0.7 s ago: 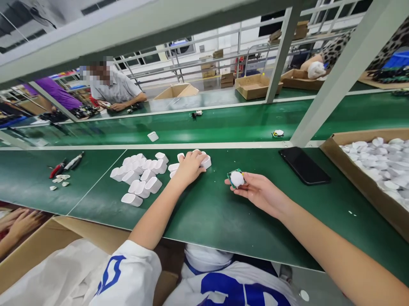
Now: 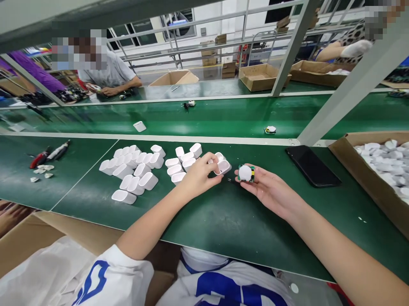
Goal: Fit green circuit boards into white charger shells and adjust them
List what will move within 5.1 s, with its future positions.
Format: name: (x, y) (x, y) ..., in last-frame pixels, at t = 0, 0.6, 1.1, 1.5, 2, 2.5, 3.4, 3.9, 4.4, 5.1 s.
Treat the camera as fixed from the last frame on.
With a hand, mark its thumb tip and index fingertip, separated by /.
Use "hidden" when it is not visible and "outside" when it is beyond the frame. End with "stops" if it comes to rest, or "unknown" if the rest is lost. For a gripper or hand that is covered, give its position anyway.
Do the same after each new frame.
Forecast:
green circuit board: (246, 173) (247, 181) (247, 177) (246, 180) (254, 181) (243, 202) (238, 204) (236, 205) (234, 201) (234, 198)
white charger shell: (224, 167) (224, 169) (230, 170) (228, 171) (227, 176) (231, 200) (231, 204) (230, 205) (231, 201) (233, 200)
white charger shell: (218, 158) (212, 170) hidden hidden hidden (219, 174) stops
left hand: (221, 174)/(218, 174) (224, 179)/(219, 153) (227, 173)/(229, 166) (229, 174)/(229, 165) (233, 182)/(235, 167) (238, 223)/(251, 199) (243, 220)/(252, 202) (240, 217)/(252, 201) (238, 206)/(253, 195) (233, 204)/(237, 199)
right hand: (248, 168)/(243, 164) (236, 188)/(239, 174) (240, 186)/(241, 166) (239, 192)/(242, 170) (245, 195)/(251, 169) (233, 226)/(234, 189) (226, 215)/(231, 198) (224, 217)/(227, 197) (230, 215)/(225, 192) (230, 199)/(232, 176)

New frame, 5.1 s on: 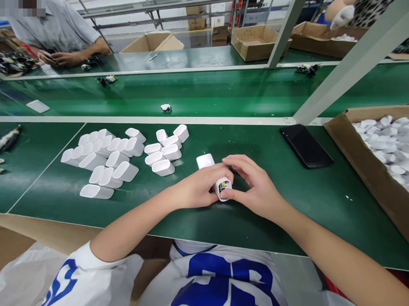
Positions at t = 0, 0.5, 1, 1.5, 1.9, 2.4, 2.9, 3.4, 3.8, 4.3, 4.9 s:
green circuit board: (224, 187) (213, 165) (215, 167) (217, 168) (215, 166) (213, 163) (210, 160) (214, 163) (216, 166) (214, 162) (214, 164)
white charger shell: (222, 189) (211, 166) (211, 168) (212, 168) (212, 167) (211, 165) (209, 161) (214, 164) (216, 167) (214, 163) (214, 164)
left hand: (223, 193)/(228, 188) (210, 174)/(217, 162) (207, 174)/(219, 162) (206, 175)/(220, 159) (205, 174)/(220, 159) (205, 172)/(218, 159) (215, 167)/(211, 156) (221, 171)/(216, 160) (222, 174)/(218, 164) (219, 170)/(215, 161) (220, 170)/(216, 161)
right hand: (219, 189)/(221, 162) (244, 167)/(233, 164) (250, 165)/(234, 163) (252, 167)/(235, 164) (250, 167)/(236, 164) (251, 169)/(238, 165) (248, 167)/(237, 163) (249, 168)/(235, 165) (250, 168)/(234, 166) stops

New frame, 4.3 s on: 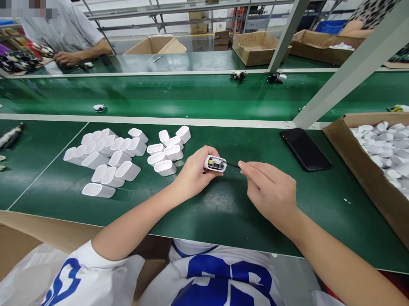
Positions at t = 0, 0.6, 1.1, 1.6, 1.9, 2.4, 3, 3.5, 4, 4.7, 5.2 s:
right hand: (254, 170)/(237, 167) (253, 171)/(236, 168) (255, 168)/(239, 166) (250, 169)/(236, 168) (247, 170)/(235, 169) (246, 170)/(235, 169) (244, 170)/(235, 168) (242, 171)/(232, 171) (244, 171)/(233, 169) stops

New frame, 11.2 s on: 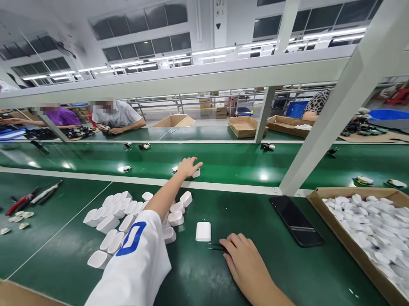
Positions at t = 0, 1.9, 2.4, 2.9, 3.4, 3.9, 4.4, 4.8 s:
white charger shell: (196, 173) (147, 203) stops
white charger shell: (203, 231) (207, 236) (212, 247) (215, 256) (215, 257) (205, 241) (208, 247) (209, 248)
black tweezers: (217, 247) hidden hidden hidden hidden (222, 251) (237, 235) (224, 243)
green circuit board: (175, 169) hidden (233, 240) (228, 248) (226, 249) (209, 231) (214, 236) (214, 239)
left hand: (200, 165)/(195, 160) (211, 250)/(208, 225) (216, 264)/(219, 240) (218, 272)/(224, 253) (219, 270)/(220, 257) (215, 254)/(207, 238) (219, 266)/(217, 247) (219, 267)/(218, 248)

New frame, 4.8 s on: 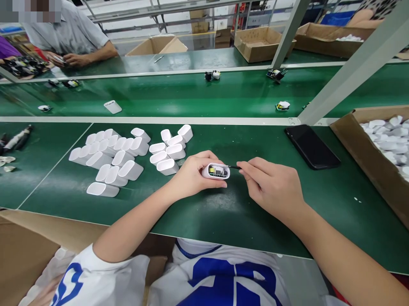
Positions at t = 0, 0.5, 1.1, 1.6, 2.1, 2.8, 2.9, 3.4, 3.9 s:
white charger shell: (216, 172) (217, 173) (219, 177) (219, 181) (217, 184) (217, 186) (217, 186) (217, 190) (218, 185)
black tweezers: (234, 167) (233, 169) (232, 173) (234, 174) (233, 176) (232, 178) (232, 179) (230, 180) (237, 179)
green circuit board: (217, 172) (219, 173) (221, 177) (220, 180) (219, 184) (219, 184) (219, 184) (220, 188) (221, 185)
left hand: (228, 187)/(227, 172) (230, 188)/(227, 174) (229, 191)/(227, 179) (228, 204)/(222, 189) (226, 207)/(219, 192) (224, 208)/(217, 193) (224, 208)/(217, 193) (224, 212)/(215, 197) (227, 206)/(227, 192)
right hand: (245, 167)/(238, 167) (245, 169)/(237, 169) (245, 172)/(235, 174) (250, 172)/(238, 175) (259, 171)/(242, 175) (261, 173)/(242, 177) (261, 174)/(241, 177) (260, 177)/(239, 179) (257, 175)/(240, 179)

